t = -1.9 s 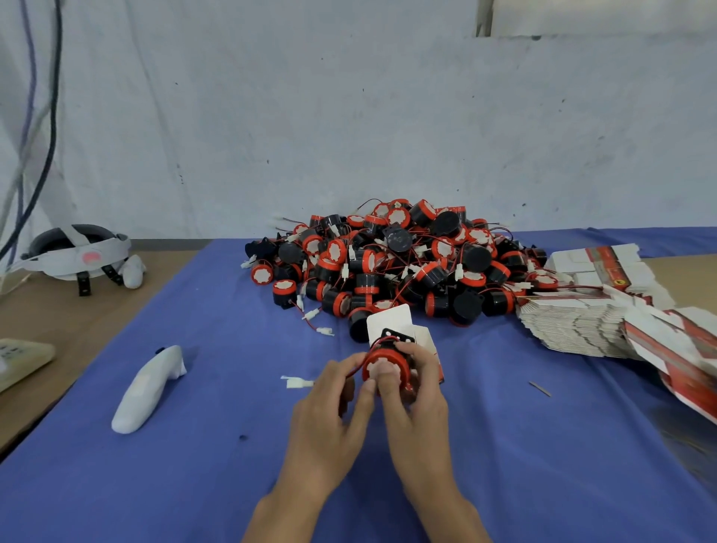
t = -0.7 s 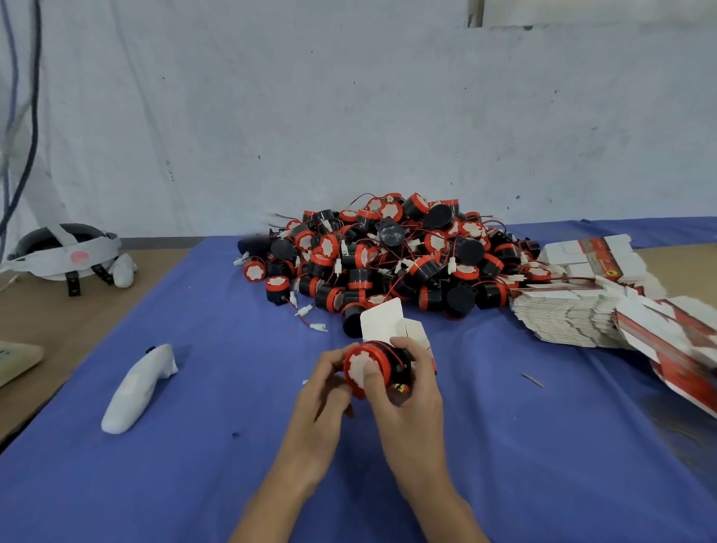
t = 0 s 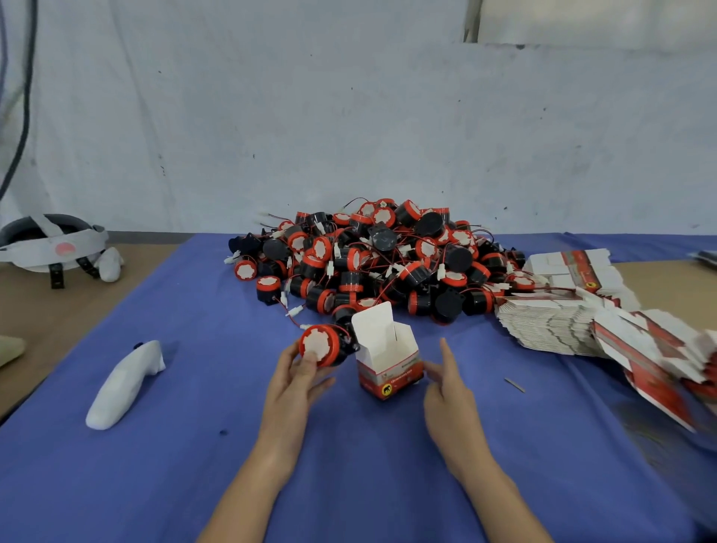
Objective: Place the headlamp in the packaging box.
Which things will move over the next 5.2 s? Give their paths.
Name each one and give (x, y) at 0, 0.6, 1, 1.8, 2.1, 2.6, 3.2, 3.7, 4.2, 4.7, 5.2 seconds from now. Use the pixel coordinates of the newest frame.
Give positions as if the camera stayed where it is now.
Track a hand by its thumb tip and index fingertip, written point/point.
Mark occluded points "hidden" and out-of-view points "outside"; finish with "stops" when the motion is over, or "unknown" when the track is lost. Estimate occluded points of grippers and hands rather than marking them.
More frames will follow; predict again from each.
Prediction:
red and black round headlamp: (324, 345) (305, 340) (331, 350) (347, 368) (347, 373) (365, 372) (374, 369) (369, 375) (368, 372) (368, 374) (374, 367)
red and white packaging box: (388, 360) (388, 360) (369, 354) (356, 369) (354, 374) (364, 364) (376, 369) (369, 373) (368, 371) (367, 370) (374, 370)
left hand: (311, 354)/(318, 339) (291, 350)/(296, 336) (315, 354)/(319, 329) (333, 370)/(337, 355) (329, 375)/(333, 367) (343, 376)/(349, 350) (342, 371)/(340, 375) (340, 383)/(332, 379) (328, 402)/(340, 376) (342, 398)/(350, 365) (341, 382)/(351, 346)
right hand: (434, 388)/(441, 336) (417, 370)/(422, 340) (359, 378)/(412, 322) (363, 391)/(368, 342) (363, 395)/(360, 350) (368, 369)/(370, 349) (388, 367)/(383, 351) (385, 374)/(378, 348) (382, 374)/(379, 353) (380, 375)/(376, 350) (386, 367)/(380, 358)

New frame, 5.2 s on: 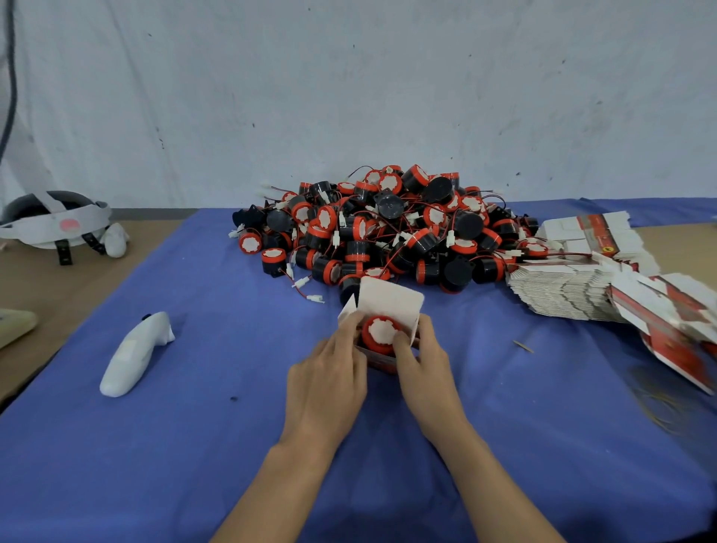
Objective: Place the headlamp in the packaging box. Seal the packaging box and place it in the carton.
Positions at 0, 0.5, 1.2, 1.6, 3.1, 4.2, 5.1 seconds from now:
red and black round headlamp: (382, 334) (378, 346) (377, 350) (371, 340) (376, 366) hidden hidden
red and white packaging box: (381, 331) (376, 342) (372, 345) (362, 337) (369, 354) (369, 352) (382, 351)
left hand: (349, 349)/(358, 313) (307, 333)/(320, 326) (352, 335)/(356, 327) (343, 331)/(350, 325) (353, 337)/(365, 321) (352, 337)/(365, 323) (354, 337)/(368, 340)
right hand: (394, 334)/(387, 324) (397, 340)/(386, 320) (407, 330)/(390, 304) (397, 325)/(388, 302) (388, 340)/(376, 323) (381, 333)/(372, 325) (397, 342)/(385, 339)

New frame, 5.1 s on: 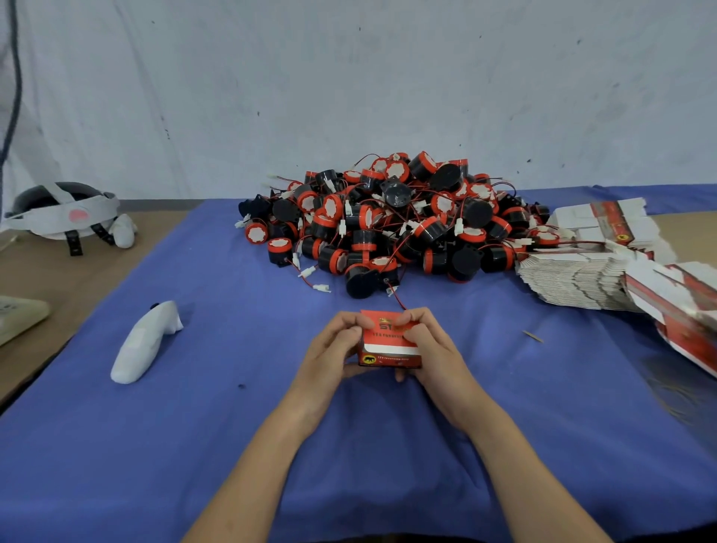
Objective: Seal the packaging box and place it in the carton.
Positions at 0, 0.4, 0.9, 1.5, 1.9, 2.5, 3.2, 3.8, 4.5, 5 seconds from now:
left hand: (360, 326)/(375, 329) (358, 329)/(383, 322) (375, 323)/(380, 315) (380, 329)/(384, 316) (376, 330)/(381, 320) (370, 323)/(376, 316) (370, 330)/(374, 322) (368, 329)/(376, 326) (363, 323)/(372, 316) (370, 325)/(380, 320)
right hand: (403, 331)/(392, 328) (387, 320)/(382, 320) (383, 322)/(381, 315) (394, 317)/(386, 320) (391, 317)/(383, 323) (385, 325)/(381, 316) (388, 323)/(380, 314) (397, 318)/(379, 316) (395, 322)/(380, 310) (403, 325)/(381, 315)

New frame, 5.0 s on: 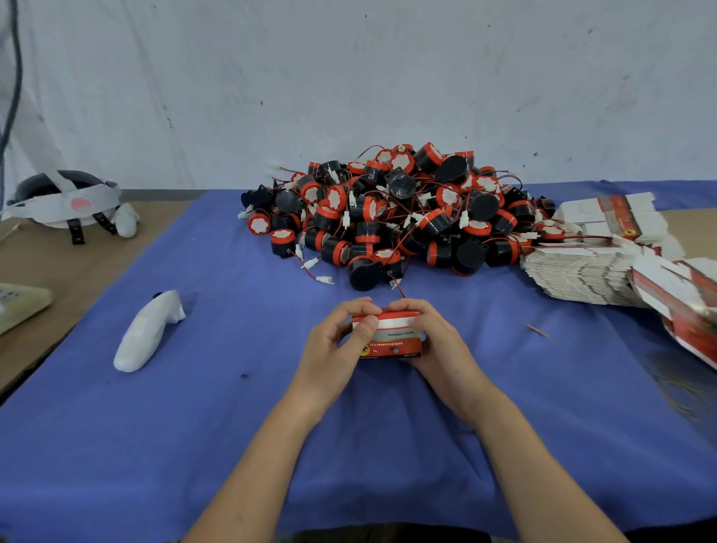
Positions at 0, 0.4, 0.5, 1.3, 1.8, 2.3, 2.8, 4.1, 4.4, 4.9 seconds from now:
left hand: (374, 316)/(384, 311) (383, 321)/(386, 311) (397, 338)/(387, 309) (390, 331)/(391, 311) (366, 312)/(374, 299) (366, 314)/(378, 301) (372, 311)/(384, 299) (372, 322)/(377, 312) (367, 316)/(374, 308) (379, 325)/(382, 309)
right hand: (407, 316)/(385, 307) (409, 310)/(386, 306) (413, 307)/(387, 304) (407, 311)/(387, 313) (400, 317)/(385, 315) (399, 312)/(385, 311) (409, 302)/(393, 301) (410, 304)/(391, 310) (400, 305)/(391, 302) (394, 318)/(392, 308)

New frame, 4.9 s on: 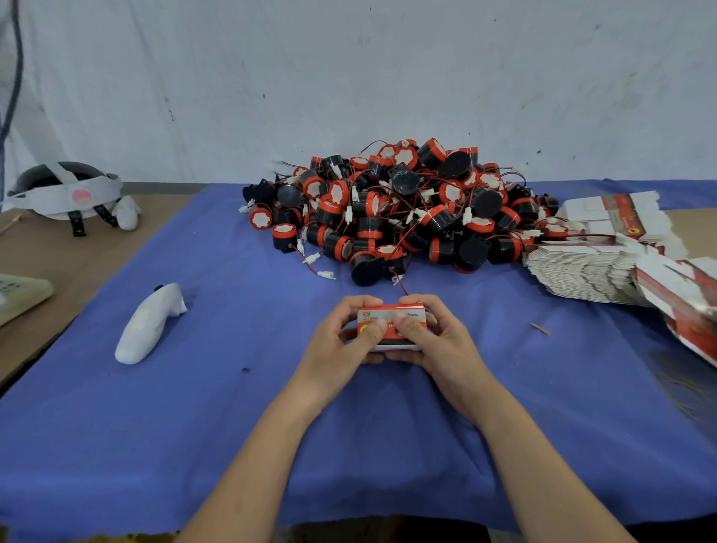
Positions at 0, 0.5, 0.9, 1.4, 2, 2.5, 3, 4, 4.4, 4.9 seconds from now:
red and white packaging box: (391, 327) (391, 330) (395, 318) (399, 326) (393, 324) (399, 320) (404, 316) (431, 319) outside hidden
left hand: (381, 321)/(385, 304) (379, 322)/(382, 310) (414, 347)/(398, 284) (404, 349)/(395, 305) (406, 342)/(384, 299) (406, 342)/(379, 300) (385, 315)/(381, 291) (410, 303)/(414, 301) outside outside
right hand: (397, 313)/(394, 303) (396, 318)/(393, 311) (399, 306)/(400, 296) (387, 323)/(392, 299) (393, 317)/(397, 301) (409, 301)/(402, 303) (424, 294)/(412, 297) (459, 284)/(442, 291) outside (649, 366)/(626, 358)

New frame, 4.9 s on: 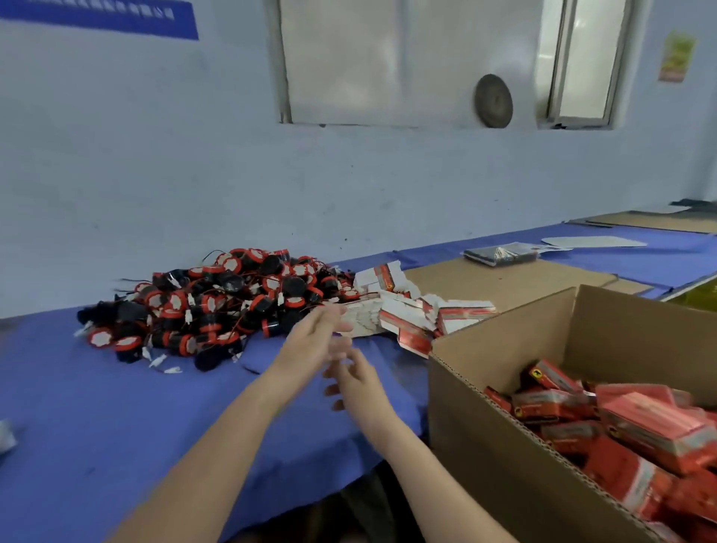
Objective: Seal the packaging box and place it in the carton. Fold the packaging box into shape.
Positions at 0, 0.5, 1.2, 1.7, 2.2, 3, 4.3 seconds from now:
red and white packaging box: hidden hidden hidden hidden (344, 299) (255, 340) (224, 346)
left hand: (336, 307)/(349, 308) (215, 351)/(222, 350) (205, 354)/(212, 345) (199, 365)/(204, 356) (198, 363)/(203, 355) (245, 339)/(252, 329) (224, 333)/(225, 324)
right hand: (335, 362)/(327, 361) (269, 359)/(264, 350) (323, 331)/(323, 321) (339, 321)/(341, 298) (338, 306)/(338, 306) (250, 309)/(240, 298) (227, 326)/(233, 304)

